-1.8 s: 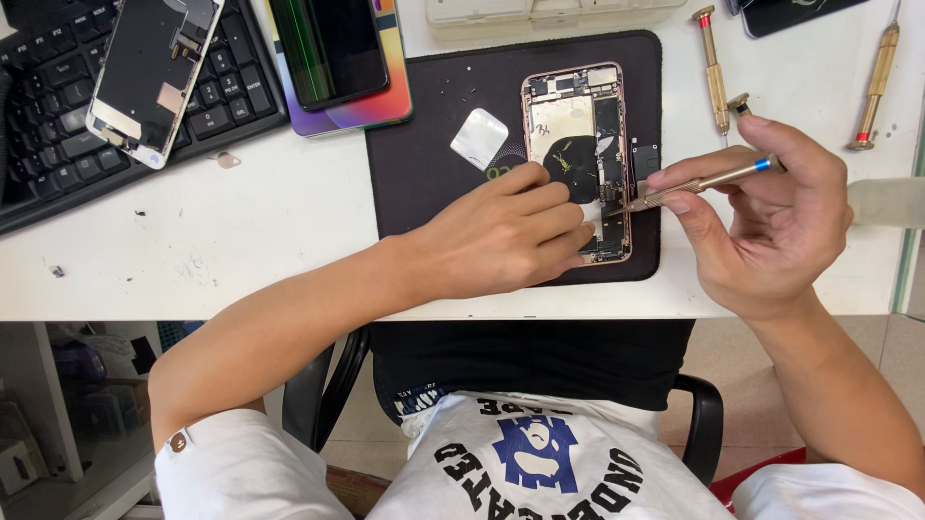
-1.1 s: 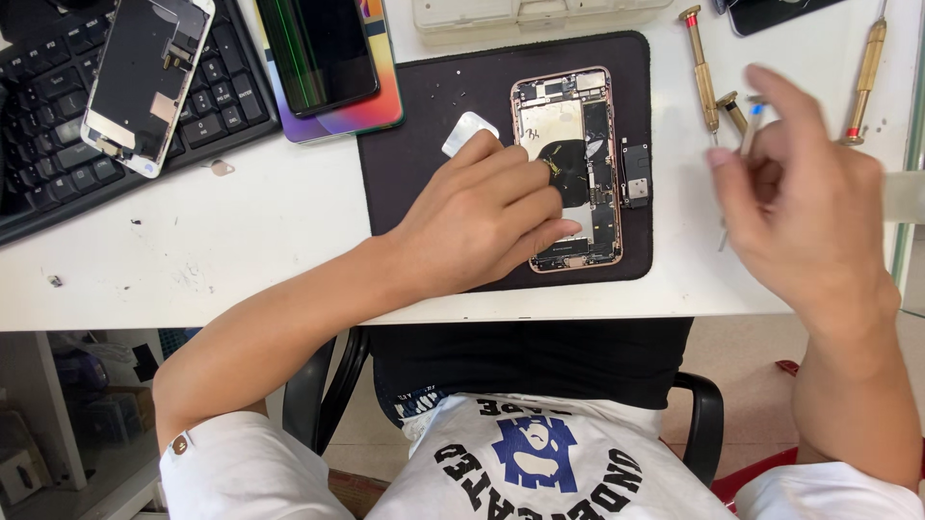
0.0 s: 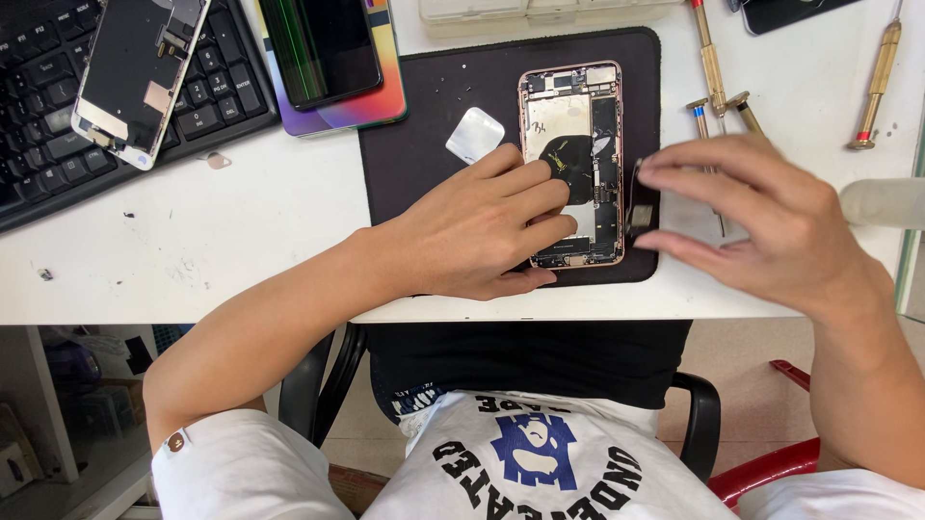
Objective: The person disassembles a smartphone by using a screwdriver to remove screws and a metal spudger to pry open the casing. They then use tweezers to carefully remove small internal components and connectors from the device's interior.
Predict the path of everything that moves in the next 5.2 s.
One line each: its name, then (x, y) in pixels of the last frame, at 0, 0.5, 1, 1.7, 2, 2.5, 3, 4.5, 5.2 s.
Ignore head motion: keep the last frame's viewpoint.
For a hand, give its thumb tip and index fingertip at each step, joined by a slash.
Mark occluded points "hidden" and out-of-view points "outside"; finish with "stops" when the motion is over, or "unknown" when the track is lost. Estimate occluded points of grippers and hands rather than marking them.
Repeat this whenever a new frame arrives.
small black phone speaker module: (642, 205) (611, 224) (611, 222) (604, 224) (603, 224) (603, 223) (605, 227) (596, 232) (598, 233)
left hand: (544, 281)/(558, 231) (545, 281)/(558, 231) (543, 283)/(555, 234) (543, 282)/(555, 234) (544, 282)/(561, 232) (546, 278)/(577, 237) (555, 276)/(595, 226) stops
right hand: (643, 248)/(642, 183) (628, 264)/(618, 215) (623, 273)/(618, 224) (618, 277)/(605, 227) (622, 257)/(606, 224) (617, 225)/(609, 208) (620, 234)/(608, 218) (611, 230)/(589, 207) (621, 216)/(607, 200)

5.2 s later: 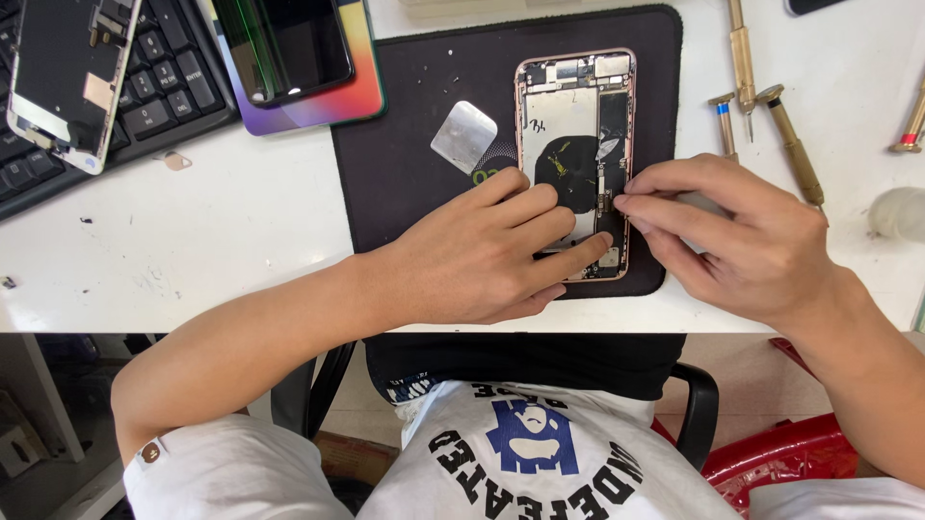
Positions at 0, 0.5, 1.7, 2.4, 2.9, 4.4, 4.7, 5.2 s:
black-banded brass screwdriver: (796, 153) (796, 153) (796, 153) (796, 153) (796, 153) (716, 276) (670, 294) (655, 291)
left hand: (554, 290)/(603, 242) (556, 288)/(596, 243) (557, 286)/(591, 198) (558, 288)/(597, 225) (558, 289)/(578, 263) (546, 306)/(588, 250) stops
right hand: (637, 220)/(622, 204) (630, 239)/(607, 207) (643, 241)/(625, 221) (705, 210)/(696, 200) (681, 240)/(677, 232) (666, 274)/(792, 207) (626, 290)/(709, 254) (619, 287)/(694, 258)

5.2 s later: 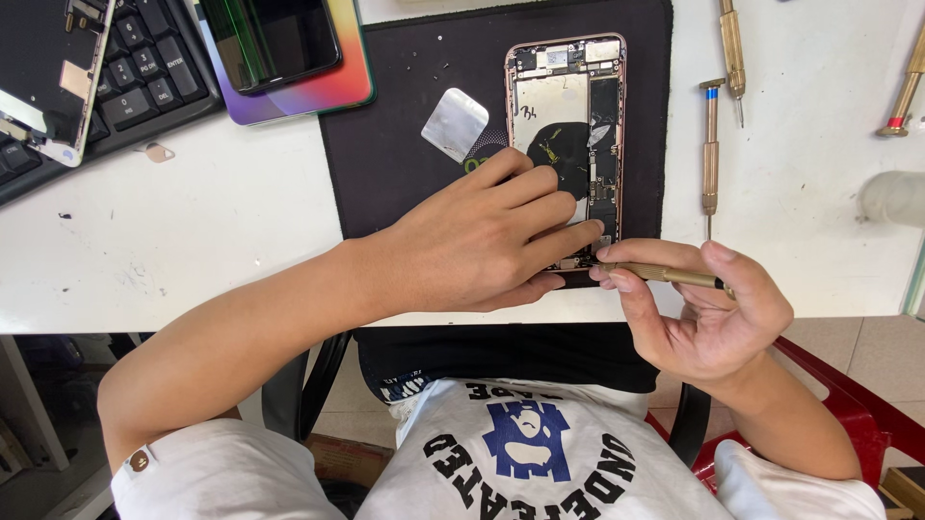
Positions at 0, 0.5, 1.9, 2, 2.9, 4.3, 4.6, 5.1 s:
black-banded brass screwdriver: (668, 273) (662, 273) (652, 280) (654, 280) (639, 283) (645, 280) (637, 282) (676, 272)
right hand: (625, 272)/(707, 239) (622, 272)/(694, 242) (611, 279)/(680, 259) (616, 280)/(682, 256) (603, 276)/(667, 260) (608, 277)/(674, 253) (602, 277)/(667, 261) (631, 268)/(723, 245)

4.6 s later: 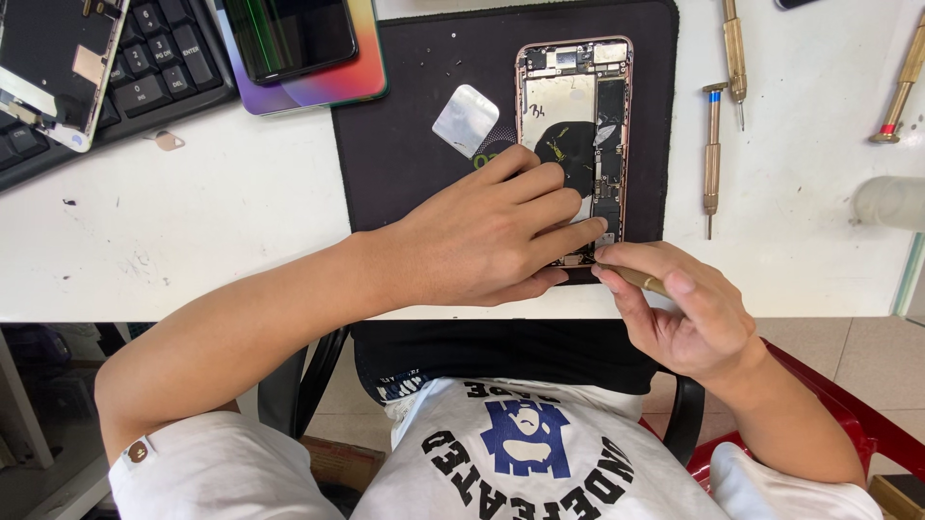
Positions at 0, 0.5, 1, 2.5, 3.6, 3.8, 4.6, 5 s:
black-banded brass screwdriver: (646, 280) (683, 271) (680, 259) (799, 239) (759, 226) (760, 223) (717, 226) (725, 223)
right hand: (608, 277)/(677, 259) (636, 269)/(731, 246) (636, 254)/(714, 240) (750, 229)/(862, 195) (709, 225)/(815, 188) (712, 223)/(817, 184) (676, 228)/(765, 185) (698, 224)/(796, 173)

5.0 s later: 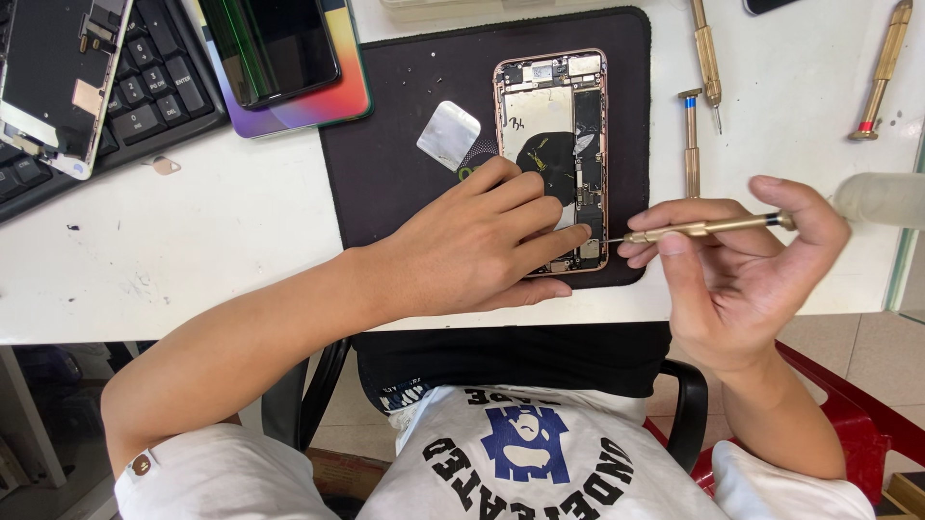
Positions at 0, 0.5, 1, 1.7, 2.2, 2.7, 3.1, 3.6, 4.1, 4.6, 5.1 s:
black-banded brass screwdriver: (701, 228) (618, 274) (605, 280) (659, 210) (813, 240) (765, 165) (740, 168) (740, 176) (675, 221) stops
left hand: (560, 295)/(579, 233) (556, 285)/(576, 235) (560, 282)/(577, 237) (556, 280)/(580, 238) (556, 278)/(579, 236) (556, 281)/(581, 237) (553, 284)/(580, 238) (558, 280)/(580, 236) (573, 268)/(580, 234) stops
right hand: (676, 230)/(762, 179) (618, 277)/(612, 249) (595, 261)/(604, 245) (646, 207)/(638, 185) (796, 193)/(739, 161) (709, 171)/(807, 114) (691, 173)/(804, 96) (695, 183)/(818, 101) (634, 228)/(738, 140) (634, 227)/(733, 140) (630, 227)/(725, 148)

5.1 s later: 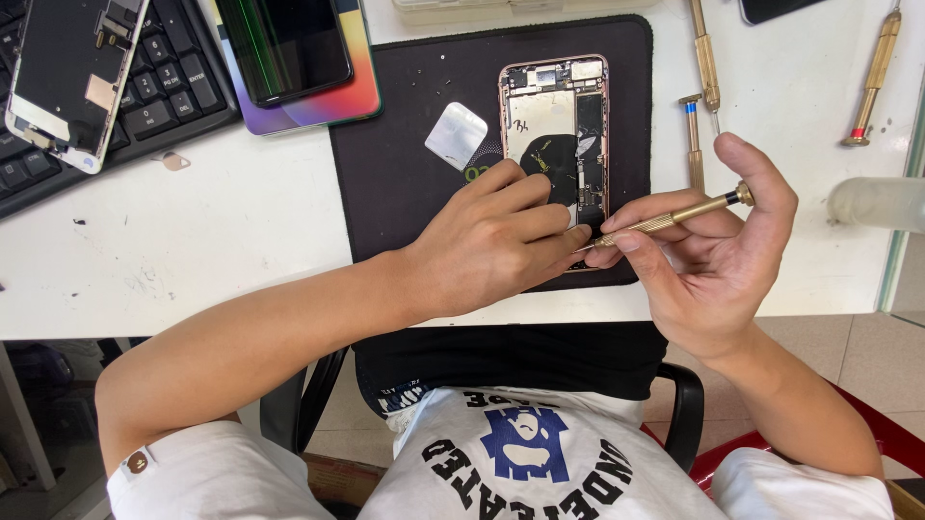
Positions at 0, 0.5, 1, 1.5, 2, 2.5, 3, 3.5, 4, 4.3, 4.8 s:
black-banded brass screwdriver: (666, 221) (665, 222) (665, 222) (672, 220) (666, 220) (667, 219) (698, 198) (698, 188) (684, 208) (678, 202) (657, 209)
left hand: (572, 262)/(581, 236) (571, 266)/(581, 237) (571, 263)/(581, 234) (573, 263)/(580, 231) (572, 264)/(583, 234) (572, 263)/(580, 233) (574, 262)/(583, 234) (576, 261)/(591, 222) (574, 293)/(587, 225) stops
right hand: (630, 227)/(721, 149) (632, 229)/(723, 151) (630, 228)/(722, 149) (636, 224)/(732, 145) (630, 223)/(724, 143) (632, 223)/(726, 144) (655, 201)/(763, 139) (656, 193)/(752, 123) (639, 213)/(729, 144) (633, 211)/(720, 145) (617, 223)/(660, 160)

